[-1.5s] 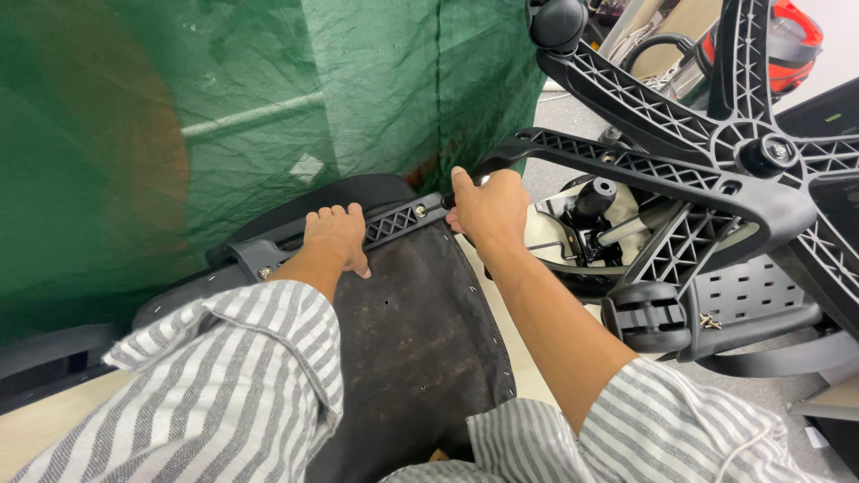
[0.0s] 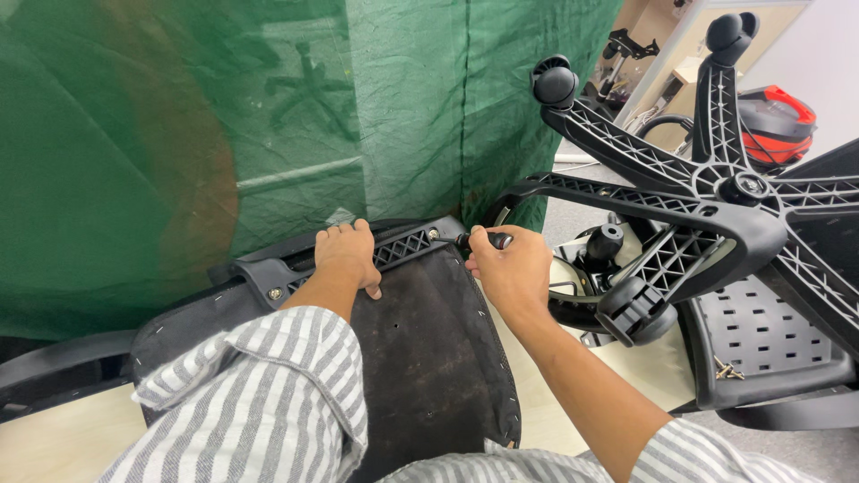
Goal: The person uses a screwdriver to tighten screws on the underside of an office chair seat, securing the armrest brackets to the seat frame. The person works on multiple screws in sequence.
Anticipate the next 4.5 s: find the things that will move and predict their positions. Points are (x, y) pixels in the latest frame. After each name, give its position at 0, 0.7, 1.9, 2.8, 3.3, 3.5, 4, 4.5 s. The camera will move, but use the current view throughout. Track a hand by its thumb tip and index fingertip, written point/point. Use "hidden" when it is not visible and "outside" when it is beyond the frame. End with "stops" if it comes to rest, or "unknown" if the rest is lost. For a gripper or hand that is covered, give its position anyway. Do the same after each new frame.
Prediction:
black-handled screwdriver: (475, 240) (471, 236) (456, 229) (457, 228) (458, 232) (459, 231) (458, 229) hidden
right hand: (476, 230)/(475, 241) (472, 236)/(491, 238) (454, 211)/(481, 241) (472, 229)/(468, 221) (470, 225)/(488, 226) (467, 228)/(485, 225) (470, 221)/(476, 214) (473, 232)/(462, 227)

